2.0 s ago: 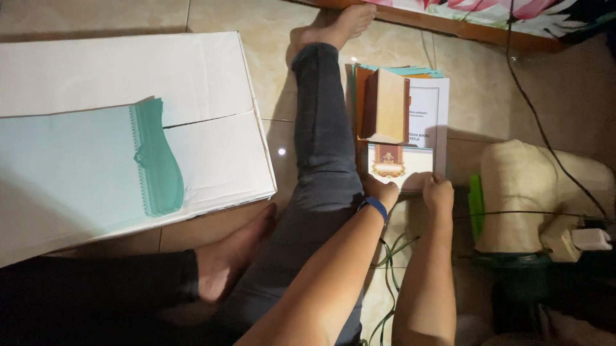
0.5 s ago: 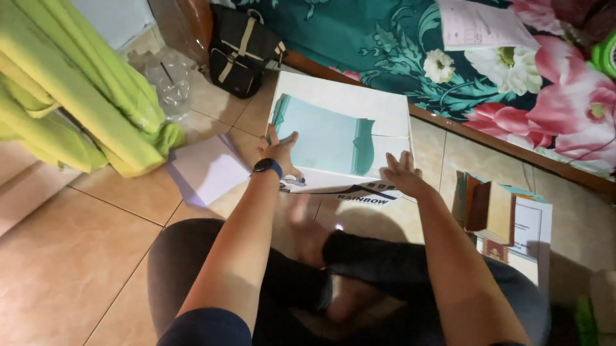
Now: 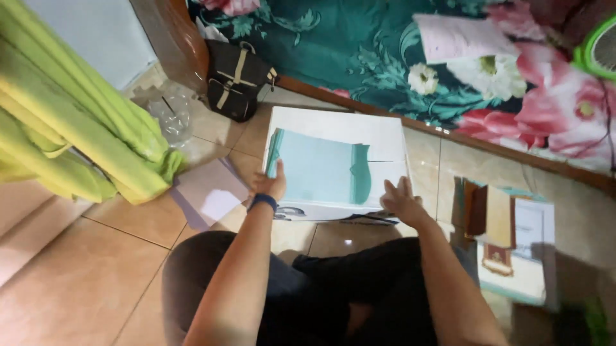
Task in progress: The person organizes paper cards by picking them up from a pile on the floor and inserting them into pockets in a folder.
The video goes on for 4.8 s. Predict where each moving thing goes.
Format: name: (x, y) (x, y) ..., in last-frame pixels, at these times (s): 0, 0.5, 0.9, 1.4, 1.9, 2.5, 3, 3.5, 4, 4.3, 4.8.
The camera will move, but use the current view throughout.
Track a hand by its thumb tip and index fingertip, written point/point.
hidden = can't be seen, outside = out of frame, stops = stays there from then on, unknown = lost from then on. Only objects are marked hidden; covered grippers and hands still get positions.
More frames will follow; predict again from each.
white cardboard box: (337, 161) (345, 185) (345, 184) (350, 204) (353, 196) stops
stack of unfolded teal cards: (319, 167) (328, 191) (327, 190) (330, 215) (327, 210) (349, 199) (352, 192) (343, 192) (331, 208) stops
left hand: (279, 158)/(253, 173) (295, 162)/(271, 175) (302, 164)/(273, 177) (302, 181)/(275, 200) (283, 191)/(274, 191) (309, 194)/(296, 170) (313, 189)/(300, 173) (309, 181)/(299, 177) (293, 191)/(277, 174) (364, 236)/(363, 216) (361, 231)/(359, 212)
right hand: (395, 208)/(381, 202) (422, 217)/(435, 206) (424, 213)/(423, 212) (433, 219)/(444, 218) (360, 208)/(373, 210) (397, 215)/(402, 192) (388, 214)/(395, 194) (377, 207)/(383, 194) (370, 215)/(383, 211) (372, 215)/(390, 199) (381, 214)/(383, 198)

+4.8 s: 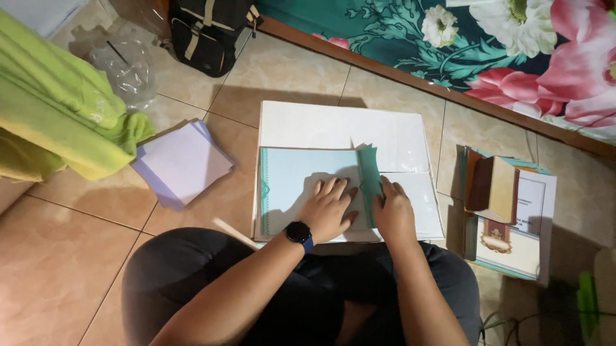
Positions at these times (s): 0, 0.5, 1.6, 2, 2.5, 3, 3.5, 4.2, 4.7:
teal and cream invitation card: (317, 189) (317, 190) (315, 188) (313, 189) (313, 189) (316, 205) (313, 184) (320, 190) (336, 157)
left hand: (353, 217)/(352, 194) (353, 214)/(351, 194) (356, 216)/(351, 190) (351, 215)/(349, 190) (342, 205)/(357, 177) (324, 175)/(329, 179) (325, 186)/(335, 189) (313, 204)/(319, 210) (325, 163)/(323, 159)
right hand: (377, 197)/(380, 177) (368, 204)/(371, 184) (361, 176)/(356, 153) (369, 252)/(362, 227) (362, 205)/(364, 204) (362, 206)/(368, 191) (339, 219)/(338, 188) (331, 212)/(362, 186) (369, 188)/(368, 176)

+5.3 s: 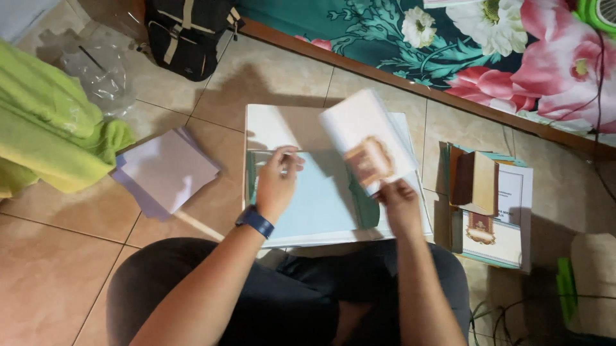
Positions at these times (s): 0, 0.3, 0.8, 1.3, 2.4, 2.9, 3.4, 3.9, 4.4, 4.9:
teal and cream invitation card: (368, 142) (399, 148) (394, 148) stops
teal and cream invitation card: (313, 193) (313, 193) (311, 192) (305, 192) (311, 192) (303, 192) (301, 192) (299, 193) (303, 195) (355, 168)
left hand: (293, 160)/(296, 150) (332, 206)/(332, 190) (336, 212)/(338, 192) (332, 216)/(329, 211) (326, 195)/(330, 179) (291, 183)/(288, 175) (306, 187)/(302, 163) (306, 188)/(301, 161) (305, 185)/(298, 159) (324, 186)/(315, 154)
right hand: (379, 182)/(380, 189) (400, 179)/(405, 184) (361, 197)/(376, 188) (347, 205)/(345, 200) (362, 208)/(364, 195) (313, 221)/(322, 195) (319, 209)/(319, 182) (324, 263)/(330, 228) (322, 204)/(330, 200) (397, 180)/(396, 167)

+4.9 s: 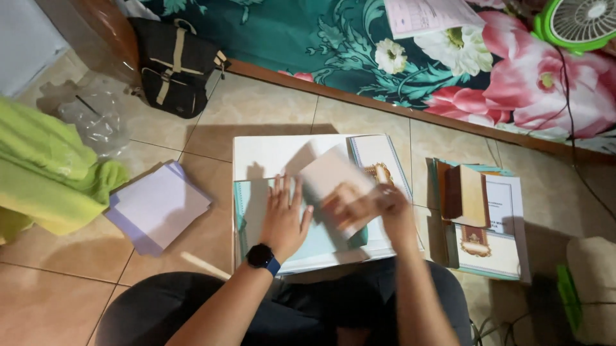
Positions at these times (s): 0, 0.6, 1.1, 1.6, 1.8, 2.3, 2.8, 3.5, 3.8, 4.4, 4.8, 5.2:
teal and cream invitation card: (342, 188) (388, 168) stops
teal and cream invitation card: hidden (302, 215) (297, 215) (297, 214) (297, 215) (293, 216) (293, 214) (291, 216) (303, 211) (289, 217) stops
left hand: (311, 208)/(300, 178) (338, 255)/(335, 212) (334, 243)/(333, 212) (334, 242)/(334, 211) (335, 241)/(333, 211) (332, 241)/(329, 200) (331, 236)/(326, 209) (324, 238)/(325, 207) (316, 198)/(313, 205) (293, 214)/(290, 189) stops
right hand: (382, 197)/(381, 185) (409, 192)/(426, 180) (341, 224)/(357, 202) (351, 217)/(352, 205) (352, 216)/(352, 204) (335, 222)/(329, 220) (338, 206)/(330, 185) (341, 229)/(345, 226) (341, 222)/(337, 210) (310, 246)/(307, 220) (301, 213)/(305, 187) (316, 248)/(325, 229)

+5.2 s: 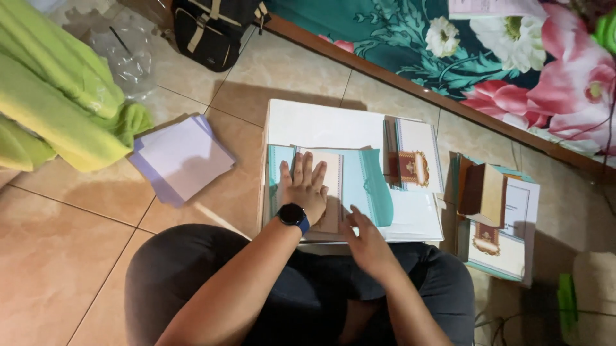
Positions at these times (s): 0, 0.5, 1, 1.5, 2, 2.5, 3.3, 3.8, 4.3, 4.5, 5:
teal and cream invitation card: (319, 190) (320, 186) (331, 179) (424, 155) (419, 153) stops
teal and cream invitation card: hidden hidden hidden (330, 189) (328, 188) (323, 188) (321, 190) (322, 190) (334, 163) (333, 182) (330, 188)
left hand: (326, 187)/(323, 163) (335, 250)/(328, 188) (340, 233)/(336, 185) (356, 209)/(352, 185) (363, 220)/(361, 190) (355, 220)/(356, 194) (357, 215)/(360, 188) (362, 204)/(362, 183) (317, 173)/(312, 163) (320, 183)/(314, 168) (338, 189)/(337, 167)
right hand: (341, 223)/(350, 206) (347, 201)/(341, 202) (350, 209)/(352, 189) (436, 185)/(445, 177) (373, 198)/(393, 185) (366, 206)/(360, 202) (364, 249)/(368, 219) (365, 210)/(371, 195) (345, 215)/(343, 193) (347, 211)/(351, 190) (345, 195)/(348, 171)

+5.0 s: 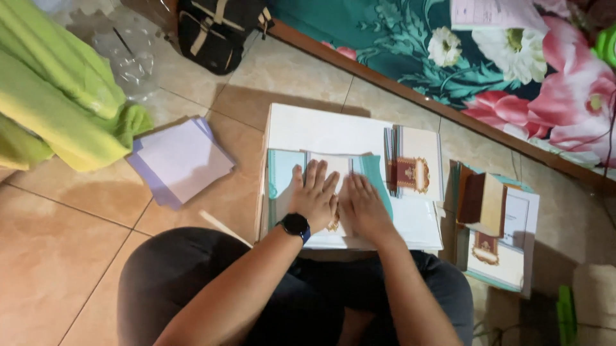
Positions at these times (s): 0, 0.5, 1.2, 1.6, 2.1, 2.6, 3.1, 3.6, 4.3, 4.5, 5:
teal and cream invitation card: (328, 194) (327, 197) (328, 196) (328, 195) (425, 164) stops
left hand: (336, 196)/(337, 174) (336, 197)/(336, 172) (335, 255)/(341, 206) (348, 228)/(335, 229) (361, 226)/(360, 196) (363, 231)/(365, 203) (359, 209)/(359, 175) (359, 222)/(354, 201) (353, 217)/(360, 194) stops
right hand: (343, 202)/(347, 178) (341, 262)/(351, 227) (353, 204)/(355, 201) (357, 215)/(355, 211) (439, 194)/(447, 185) (386, 210)/(399, 203) (361, 210)/(358, 207) (361, 178)/(356, 158) (364, 224)/(375, 194) (368, 223)/(379, 193) (377, 224)/(389, 191)

